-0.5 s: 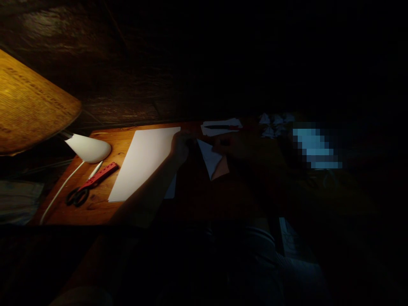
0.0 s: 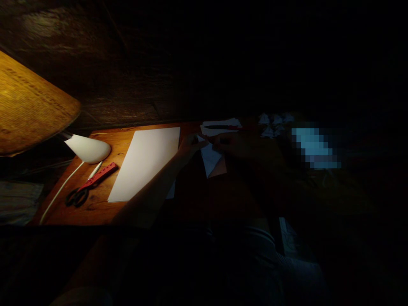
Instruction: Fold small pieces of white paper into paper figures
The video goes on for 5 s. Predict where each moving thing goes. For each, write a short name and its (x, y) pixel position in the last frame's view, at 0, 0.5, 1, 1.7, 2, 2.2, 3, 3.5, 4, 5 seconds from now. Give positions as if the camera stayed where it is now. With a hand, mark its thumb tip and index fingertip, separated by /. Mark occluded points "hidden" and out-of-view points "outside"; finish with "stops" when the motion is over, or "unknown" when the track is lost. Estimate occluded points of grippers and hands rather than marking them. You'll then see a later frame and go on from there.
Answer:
left hand: (210, 141)/(204, 142) (208, 145)/(201, 146) (204, 142)/(196, 144) (207, 138)/(204, 141) (209, 144)/(204, 144) (208, 145)/(203, 146) (201, 141)/(195, 143) stops

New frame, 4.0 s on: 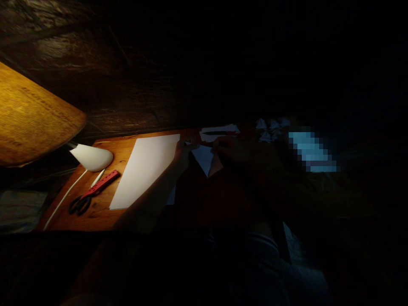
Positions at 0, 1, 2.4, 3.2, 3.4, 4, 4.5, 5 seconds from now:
partly folded white paper figure: (207, 159) (206, 159) (211, 167) (219, 165) (219, 165) (220, 165) (219, 164) (215, 162)
left hand: (199, 147)/(194, 147) (199, 146)/(193, 147) (208, 153)/(203, 155) (202, 150)/(196, 153) (201, 150)/(195, 152) (199, 148)/(193, 152) (199, 146)/(194, 149) (195, 145)/(191, 147)

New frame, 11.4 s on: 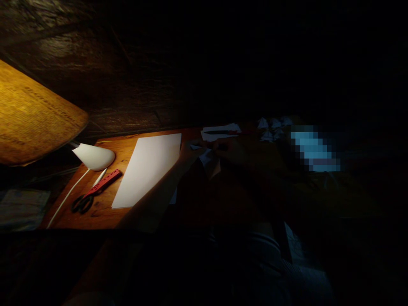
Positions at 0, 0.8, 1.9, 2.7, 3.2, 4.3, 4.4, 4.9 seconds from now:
partly folded white paper figure: (209, 162) (216, 162) (221, 160) (223, 162) (226, 161) (229, 160) (229, 159) (219, 151)
left hand: (206, 150)/(203, 151) (203, 148)/(201, 150) (201, 147)/(198, 149) (205, 151)/(203, 153) (206, 151)/(203, 152) (205, 149)/(201, 151) (205, 149)/(201, 151) (203, 142)/(204, 140)
right hand: (214, 152)/(214, 153) (216, 150)/(218, 152) (216, 149)/(224, 150) (214, 153)/(223, 153) (218, 151)/(225, 151) (224, 149)/(229, 150) (224, 149)/(229, 149) (221, 144)/(225, 145)

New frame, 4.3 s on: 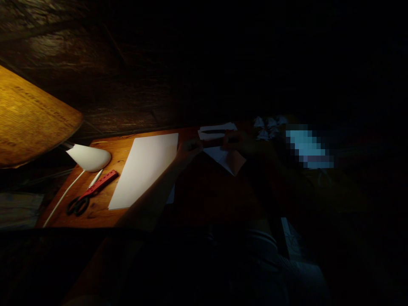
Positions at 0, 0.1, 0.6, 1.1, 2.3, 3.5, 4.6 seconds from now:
partly folded white paper figure: (227, 159) (227, 158) (216, 150) (212, 154) (206, 160) (206, 162) (199, 163)
left hand: (203, 148)/(198, 150) (203, 149)/(199, 151) (200, 141)/(202, 139) (203, 147)/(205, 140) (207, 150)/(205, 148) (208, 145)/(209, 149) (211, 156)/(209, 149)
right hand: (221, 149)/(226, 149) (221, 148)/(226, 148) (218, 143)/(222, 144) (213, 146)/(214, 145) (211, 147)/(210, 142) (214, 144)/(212, 144) (210, 146)/(210, 146)

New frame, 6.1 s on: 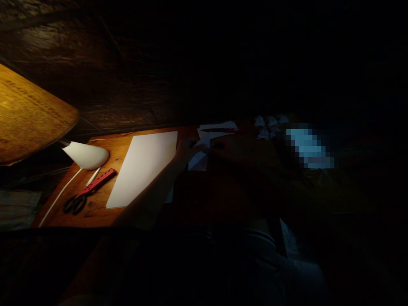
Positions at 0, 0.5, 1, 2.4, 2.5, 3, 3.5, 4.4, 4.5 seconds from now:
partly folded white paper figure: (200, 154) (206, 152) (207, 151) (207, 162) (207, 163) stops
right hand: (203, 150)/(208, 151) (211, 146)/(216, 148) (210, 143)/(219, 146) (210, 154)/(213, 154) (209, 156)/(212, 155) (208, 157)/(212, 156) (207, 160)/(211, 158) (209, 157)/(215, 157) (209, 157)/(215, 157)

